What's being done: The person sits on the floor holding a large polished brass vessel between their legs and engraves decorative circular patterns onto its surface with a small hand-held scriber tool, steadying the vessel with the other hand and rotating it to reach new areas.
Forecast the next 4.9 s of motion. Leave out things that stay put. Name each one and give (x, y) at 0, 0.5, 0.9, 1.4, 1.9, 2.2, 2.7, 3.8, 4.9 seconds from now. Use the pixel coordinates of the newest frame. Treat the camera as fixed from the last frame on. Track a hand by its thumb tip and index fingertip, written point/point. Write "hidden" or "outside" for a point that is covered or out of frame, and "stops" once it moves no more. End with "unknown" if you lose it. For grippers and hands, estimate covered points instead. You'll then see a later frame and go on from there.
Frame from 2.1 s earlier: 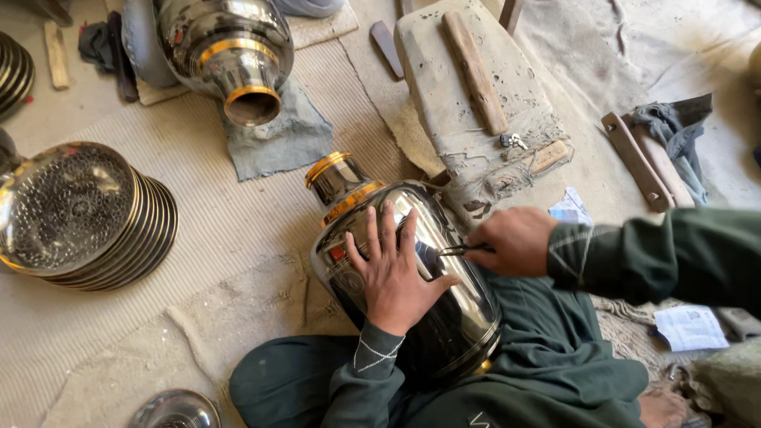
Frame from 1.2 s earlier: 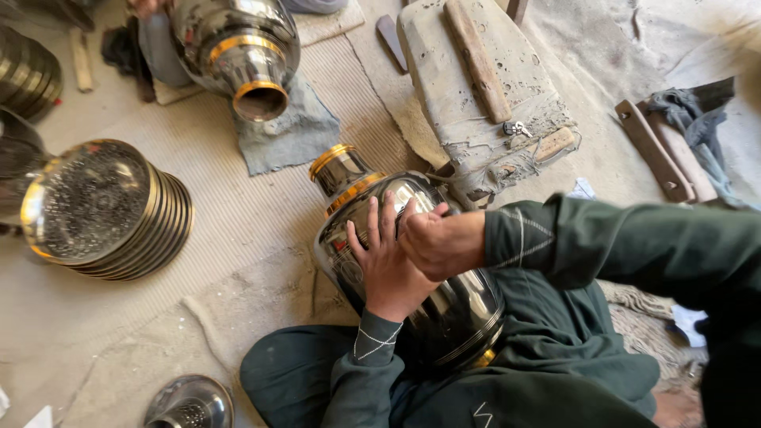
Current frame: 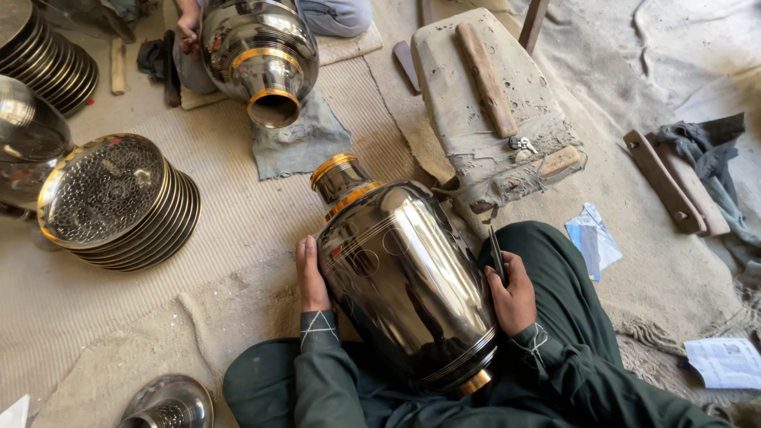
dark polished vase with gold bands: (405, 278) (388, 291) (382, 298) (375, 305) (359, 301) (357, 303) (362, 294) (385, 295) (366, 293)
small metal divider scriber: (497, 256) (486, 276) (460, 287) (441, 288) (434, 282) (430, 278) (423, 302) (487, 278) (438, 285)
left hand: (305, 228)/(323, 227) (435, 280)/(396, 214) (424, 289)/(387, 226) (408, 301)/(384, 244) (360, 264)/(349, 232) (363, 267)/(350, 236) (369, 262)/(356, 232) (291, 235)/(308, 229) (408, 289)/(367, 225)
right hand: (486, 266)/(492, 252) (476, 296)/(469, 265) (457, 300)/(457, 275) (445, 305)/(432, 280) (435, 280)/(440, 256) (429, 288)/(436, 277) (425, 316)/(435, 302) (473, 294)/(491, 268) (433, 301)/(430, 273)

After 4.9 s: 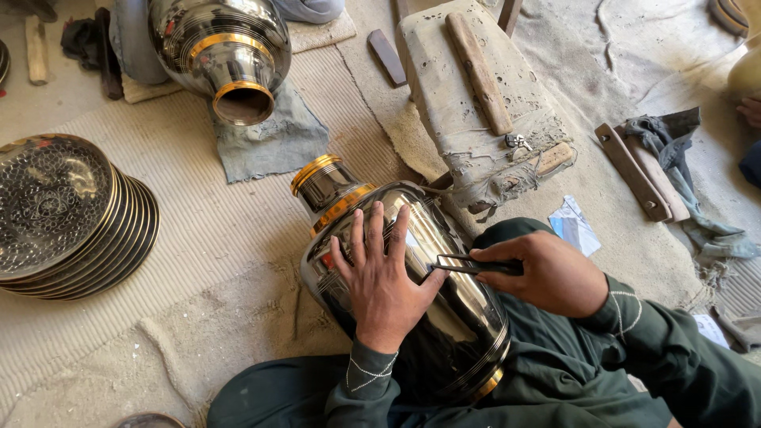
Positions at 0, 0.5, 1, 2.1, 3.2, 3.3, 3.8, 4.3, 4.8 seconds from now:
small metal divider scriber: (479, 265) (426, 258) (460, 257) (475, 261) (488, 263) (487, 262) (486, 257) (476, 253) (466, 249)
left hand: (445, 273)/(403, 207) (381, 239)/(384, 221) (386, 236)/(389, 214) (314, 232)/(314, 223) (458, 267)/(413, 199) (454, 266)/(409, 199) (453, 262)/(406, 199) (457, 275)/(422, 201) (470, 283)/(422, 201)
right hand: (478, 281)/(468, 254) (445, 270)/(451, 249) (466, 263)/(475, 263) (471, 272)/(462, 231) (490, 284)/(480, 248) (484, 279)/(476, 243) (484, 270)/(477, 244) (466, 261)/(470, 245) (476, 261)/(485, 256)

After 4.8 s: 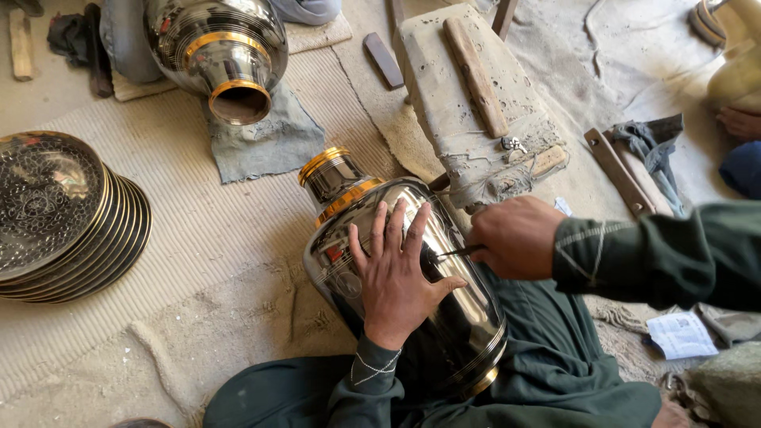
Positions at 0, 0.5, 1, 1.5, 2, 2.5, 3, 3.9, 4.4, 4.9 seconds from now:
small metal divider scriber: (466, 251) (460, 264) (476, 257) (506, 255) (510, 261) (487, 259) (449, 243) (450, 261) (478, 268) (507, 275)
left hand: (471, 284)/(425, 204) (470, 284)/(425, 205) (391, 246)/(354, 209) (301, 221)/(316, 210) (461, 272)/(418, 205) (455, 265)/(412, 200) (468, 270)/(419, 202) (469, 281)/(423, 202) (473, 288)/(428, 204) (295, 225)/(319, 215)
right hand: (476, 262)/(484, 258) (471, 278)/(454, 258) (478, 266)/(471, 228) (492, 270)/(511, 241) (497, 279)/(491, 245) (485, 271)/(479, 246) (471, 243)/(455, 237) (461, 274)/(461, 269) (449, 243)/(453, 221) (487, 290)/(514, 249)

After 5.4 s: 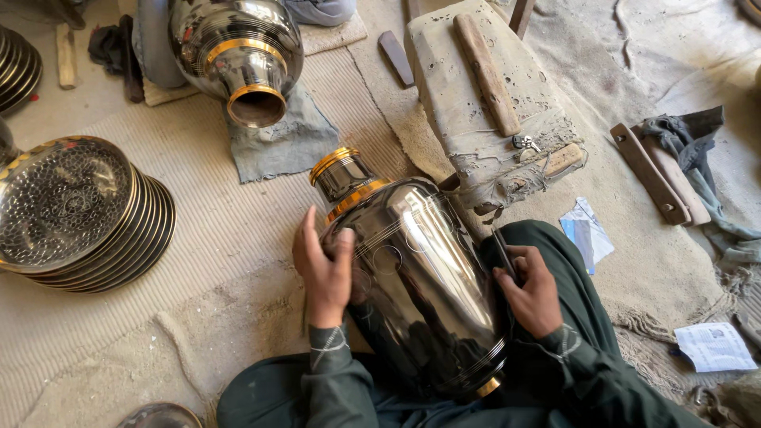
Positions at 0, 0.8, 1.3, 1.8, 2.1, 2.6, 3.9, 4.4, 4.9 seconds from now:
small metal divider scriber: (504, 256) (495, 262) (485, 250) (481, 253) (479, 254) (465, 266) (500, 262) (490, 264) (485, 256)
left hand: (351, 229)/(310, 202) (459, 263)/(406, 199) (465, 264)/(411, 199) (471, 281)/(418, 203) (473, 282)/(419, 201) (474, 282)/(421, 203) (367, 235)/(328, 212) (457, 268)/(405, 199) (462, 262)/(406, 201)
right hand: (498, 269)/(507, 251) (489, 276)/(487, 253) (492, 264)/(474, 244) (466, 253)/(459, 240) (490, 263)/(485, 251) (472, 278)/(456, 257) (496, 275)/(502, 252) (487, 277)/(480, 252) (487, 274)/(478, 247)

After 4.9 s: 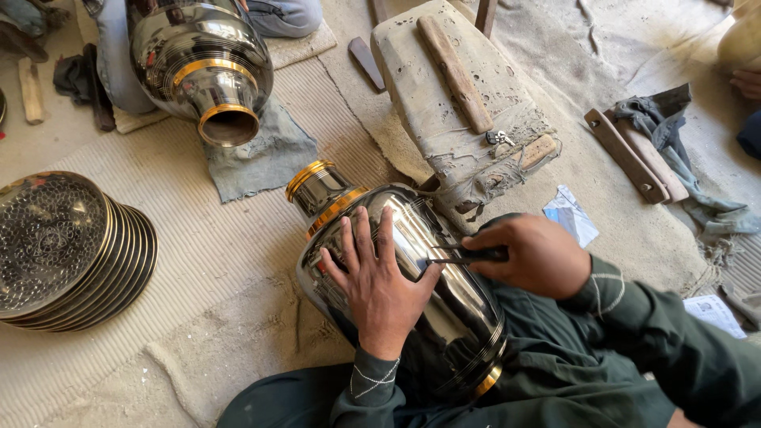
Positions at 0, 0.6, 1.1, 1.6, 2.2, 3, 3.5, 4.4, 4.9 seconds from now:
small metal divider scriber: (468, 254) (421, 248) (437, 268) (463, 270) (491, 273) (489, 262) (480, 267) (475, 256) (467, 256)
left hand: (446, 263)/(383, 207) (453, 284)/(397, 209) (446, 288)/(402, 209) (456, 282)/(400, 208) (289, 240)/(311, 231) (398, 248)/(350, 208) (447, 272)/(397, 206) (442, 267)/(394, 206) (459, 287)/(406, 209)
right hand: (471, 272)/(460, 246) (438, 252)/(430, 244) (431, 278)/(439, 269) (430, 256)/(443, 224) (479, 284)/(499, 242) (484, 272)/(482, 251) (475, 279)/(468, 253) (474, 272)/(464, 248) (461, 268)/(465, 247)

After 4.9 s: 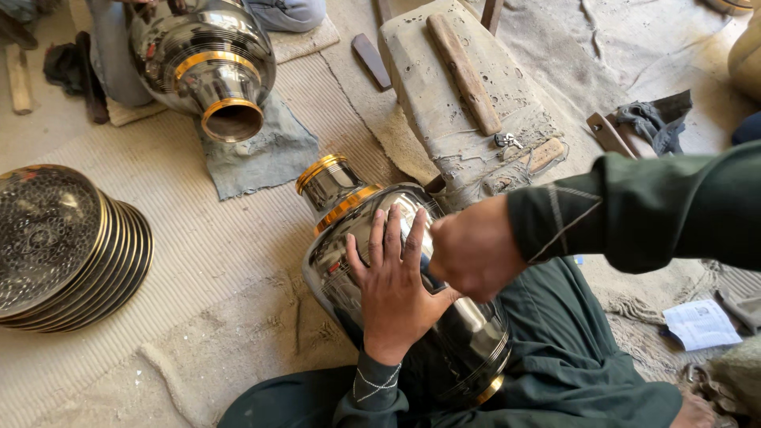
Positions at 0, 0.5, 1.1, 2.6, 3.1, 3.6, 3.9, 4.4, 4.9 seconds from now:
small metal divider scriber: (475, 259) (467, 258) (445, 250) (494, 274) (488, 271) (480, 261) (475, 254) (459, 280) hidden
left hand: (468, 291)/(418, 212) (473, 301)/(424, 211) (472, 302)/(430, 212) (455, 281)/(410, 211) (454, 277)/(407, 210) (468, 296)/(428, 214) (469, 302)/(424, 212) (470, 301)/(428, 215) (455, 298)/(391, 218)
right hand: (471, 272)/(474, 251) (488, 268)/(476, 260) (470, 259)/(450, 246) (491, 294)/(482, 261) (486, 288)/(480, 258) (478, 264)/(477, 245) (477, 267)/(466, 251) (469, 300)/(472, 285) (469, 268)/(474, 254)

